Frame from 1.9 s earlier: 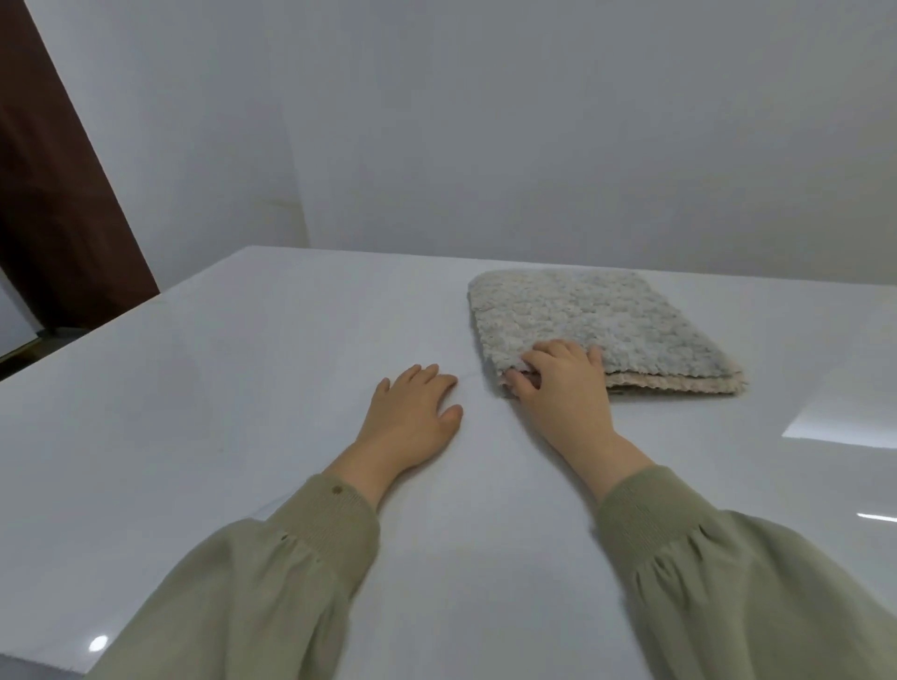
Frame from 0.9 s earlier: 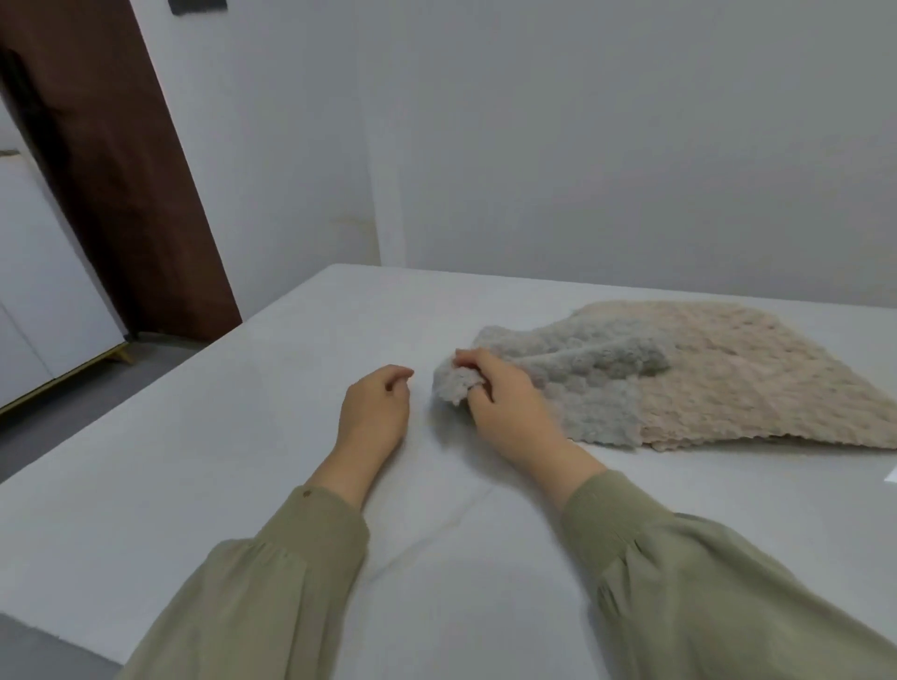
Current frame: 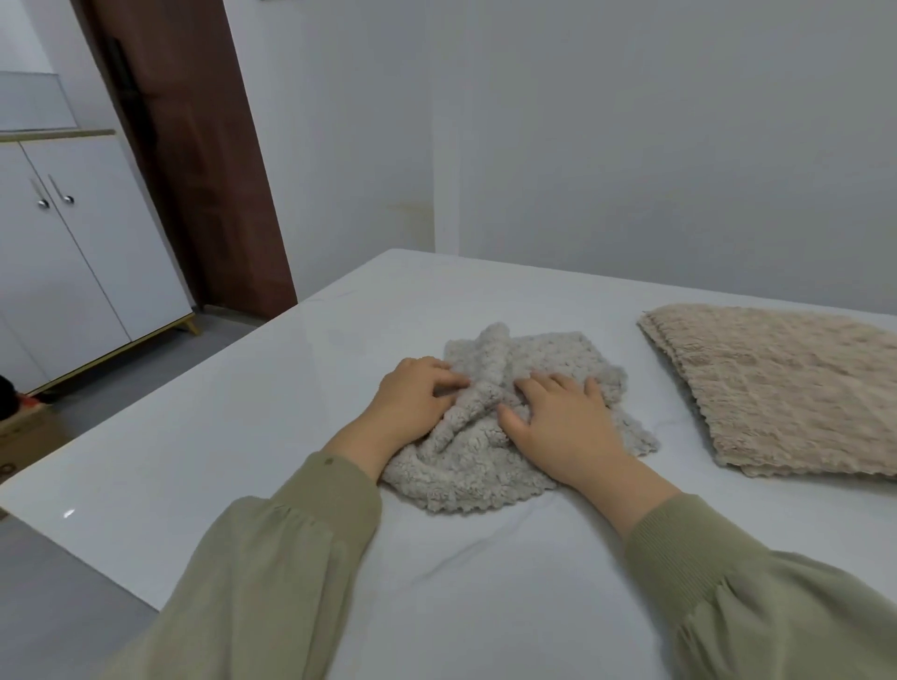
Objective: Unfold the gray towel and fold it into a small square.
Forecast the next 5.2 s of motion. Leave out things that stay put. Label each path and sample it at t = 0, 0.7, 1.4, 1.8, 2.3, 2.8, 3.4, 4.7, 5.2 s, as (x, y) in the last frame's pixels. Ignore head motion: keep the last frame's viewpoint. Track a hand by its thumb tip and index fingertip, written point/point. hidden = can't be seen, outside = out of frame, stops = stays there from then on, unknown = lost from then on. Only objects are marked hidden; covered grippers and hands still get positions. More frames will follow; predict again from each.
gray textured towel: (507, 414) (487, 396) (481, 396) (482, 390) (483, 389) (483, 420) (488, 417) (486, 442) (490, 391)
left hand: (460, 391)/(468, 380) (479, 414)/(461, 372) (407, 455)/(435, 437) (398, 435)/(427, 398) (388, 430)/(410, 416) (351, 444)/(384, 462) (405, 372)/(409, 356) (373, 345)/(374, 345) (391, 324)/(402, 324)
right hand: (498, 402)/(513, 378) (515, 399)/(537, 364) (478, 474)/(479, 406) (544, 444)/(508, 411) (555, 455)/(528, 436) (615, 423)/(600, 440) (555, 364)/(562, 343) (588, 358)/(591, 365) (588, 317)/(579, 328)

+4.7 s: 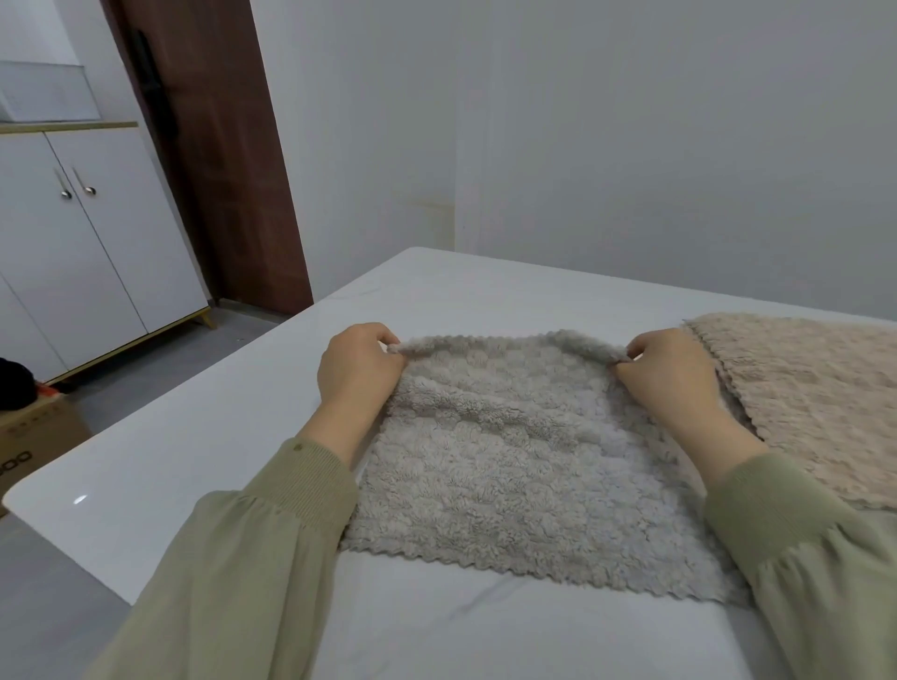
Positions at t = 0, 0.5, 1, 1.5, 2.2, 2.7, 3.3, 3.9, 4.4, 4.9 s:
gray textured towel: (519, 456) (525, 402) (530, 417) (528, 411) (543, 402) (548, 389) stops
left hand: (399, 348)/(400, 348) (419, 327)/(432, 327) (404, 379)/(409, 366) (433, 391)/(449, 379) (453, 415)/(461, 410) (446, 389)/(451, 388) (447, 400)/(456, 395) (434, 356)/(441, 382) (439, 371)/(446, 369) (431, 394)/(438, 386)
right hand: (628, 369)/(632, 376) (631, 325)/(621, 336) (673, 370)/(677, 341) (638, 409)/(629, 394) (662, 430)/(649, 423) (677, 420)/(664, 414) (687, 425)/(673, 413) (675, 386)/(664, 404) (665, 379)/(669, 392) (697, 397)/(677, 386)

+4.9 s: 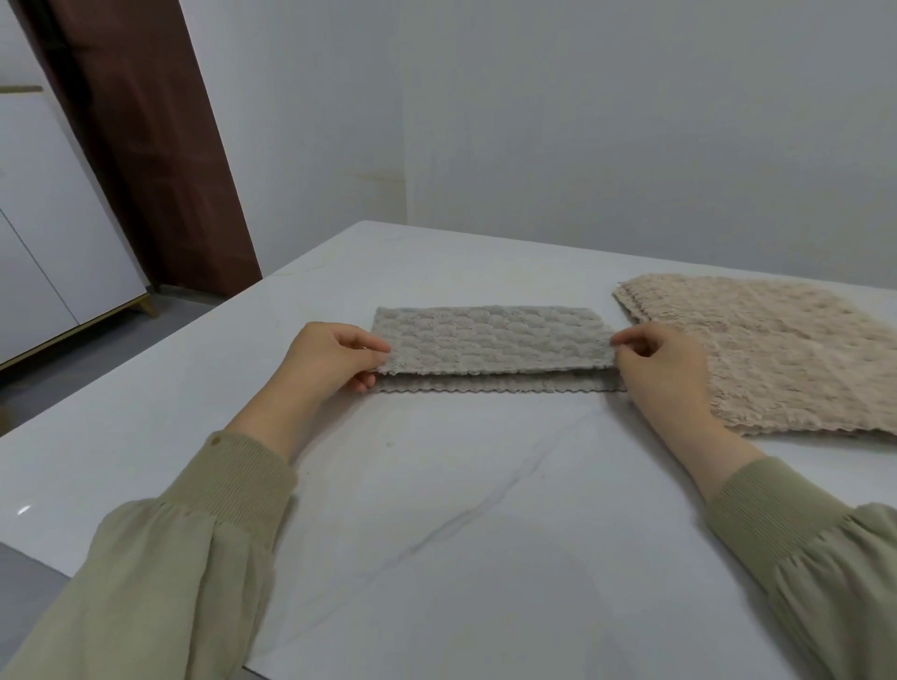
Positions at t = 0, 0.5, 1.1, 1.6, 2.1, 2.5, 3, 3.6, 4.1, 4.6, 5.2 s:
gray textured towel: (493, 345) (493, 347) (495, 347) (488, 347) (496, 348) (491, 355) (493, 351) (484, 344) (486, 366) (488, 389) (485, 392)
left hand: (381, 361)/(387, 353) (380, 363)/(384, 358) (465, 379)/(462, 361) (482, 385)/(484, 372) (448, 324)/(446, 341) (451, 333)/(447, 306) (458, 370)/(450, 345) (412, 373)/(423, 372) (419, 344)/(412, 323) (433, 315)/(434, 321) (461, 376)/(456, 331)
right hand: (626, 349)/(608, 340) (624, 358)/(605, 354) (551, 372)/(553, 366) (539, 367)/(544, 380) (549, 325)/(561, 354) (510, 330)/(515, 309) (556, 326)/(561, 314) (544, 358)/(550, 350) (547, 342)/(561, 331) (542, 358)/(515, 318) (518, 356)/(527, 351)

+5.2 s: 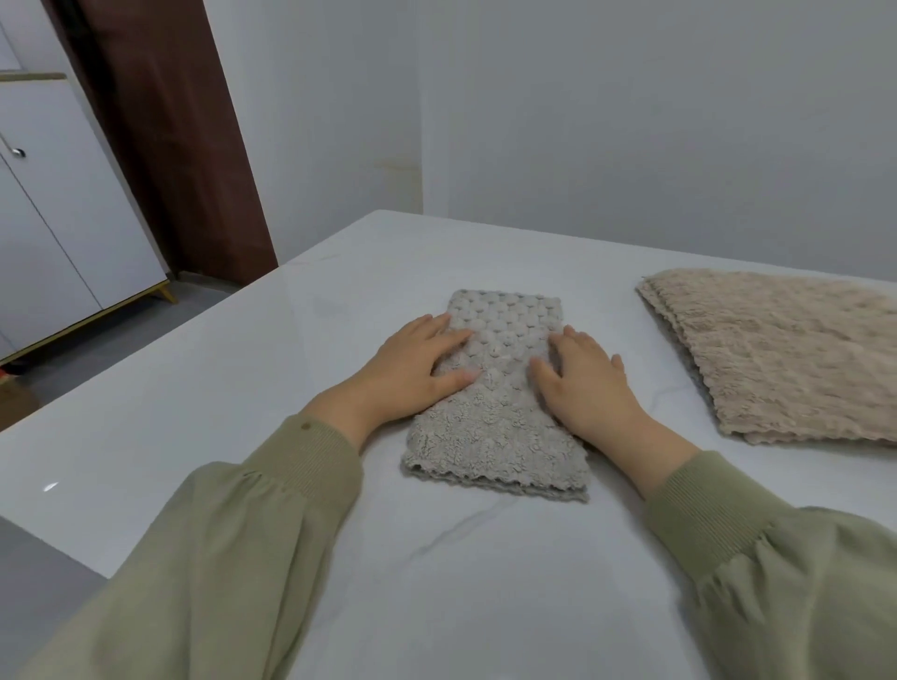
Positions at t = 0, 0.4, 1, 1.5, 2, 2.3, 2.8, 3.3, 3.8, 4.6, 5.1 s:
left hand: (475, 371)/(472, 324) (497, 489)/(511, 411) (495, 467)/(478, 472) (439, 365)/(455, 347) (441, 307)/(427, 319) (450, 307)/(433, 303) (451, 301)/(450, 302) (454, 307)/(456, 275) (460, 302)/(464, 267) (464, 277)/(469, 266) (459, 275)/(462, 261)
right hand: (536, 351)/(545, 346) (545, 468)/(527, 418) (609, 461)/(605, 465) (600, 366)/(584, 350) (541, 322)/(553, 306) (537, 321)/(552, 325) (534, 321)/(550, 305) (537, 294)/(563, 269) (548, 277)/(562, 262) (539, 272)/(542, 279) (541, 274)/(551, 264)

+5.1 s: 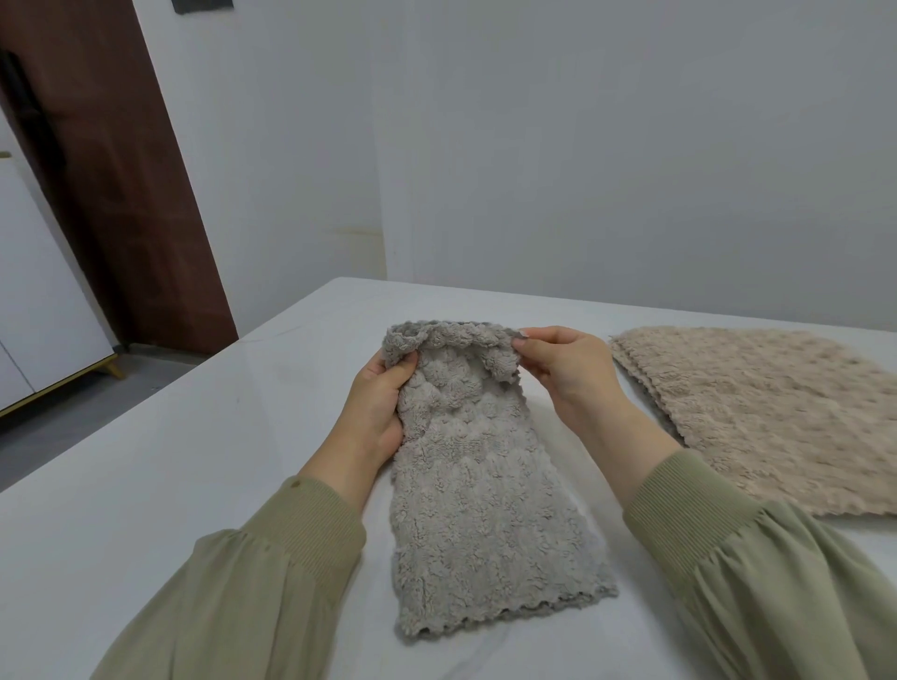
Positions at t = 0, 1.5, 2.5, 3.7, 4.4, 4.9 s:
gray textured towel: (479, 472) (492, 435) (499, 410) (470, 419) (461, 440) (464, 443)
left hand: (422, 353)/(425, 338) (431, 294)/(432, 279) (452, 275)/(456, 256) (396, 308)/(418, 297) (400, 446)/(391, 401) (403, 461)/(395, 404)
right hand: (509, 348)/(519, 337) (547, 279)/(539, 272) (530, 266)/(535, 256) (528, 324)/(513, 313) (529, 438)/(528, 429) (536, 457)/(531, 452)

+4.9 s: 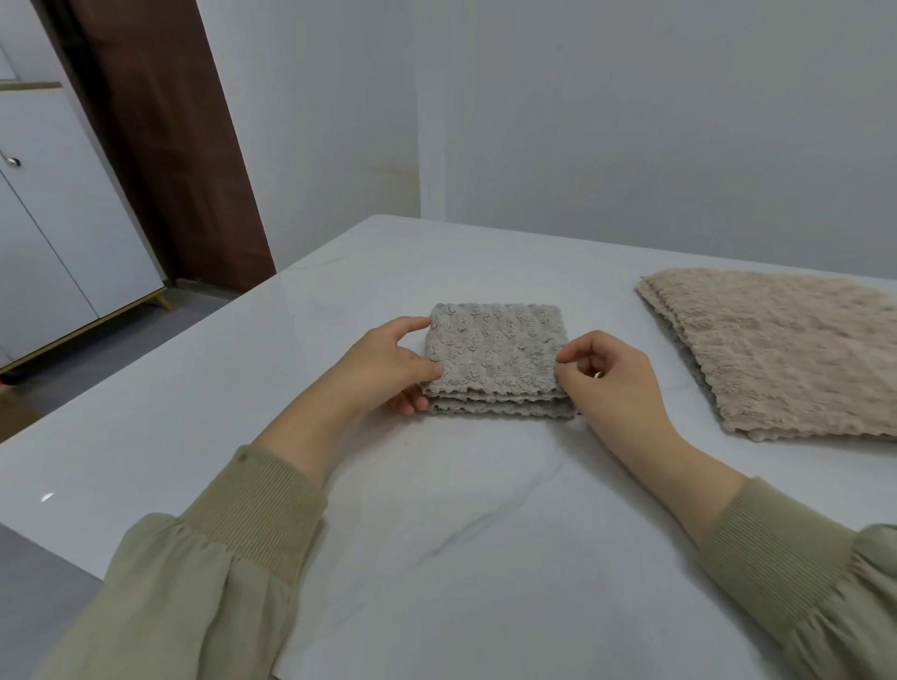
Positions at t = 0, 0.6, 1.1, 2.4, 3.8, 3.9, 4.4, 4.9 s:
gray textured towel: (496, 356) (481, 360) (480, 359) (489, 366) (340, 296) (333, 292) (325, 289) (344, 294)
left hand: (442, 368)/(435, 322) (441, 382)/(435, 328) (441, 293)/(441, 302) (466, 350)/(463, 317) (302, 323)/(319, 311) (293, 321)/(312, 308) (334, 330)/(351, 324) (528, 355)/(519, 325)
right hand: (560, 372)/(557, 365) (496, 302)/(501, 266) (462, 339)/(478, 302) (514, 342)/(517, 314) (359, 345)/(358, 326) (346, 343)/(347, 322) (393, 325)/(398, 301) (568, 354)/(567, 329)

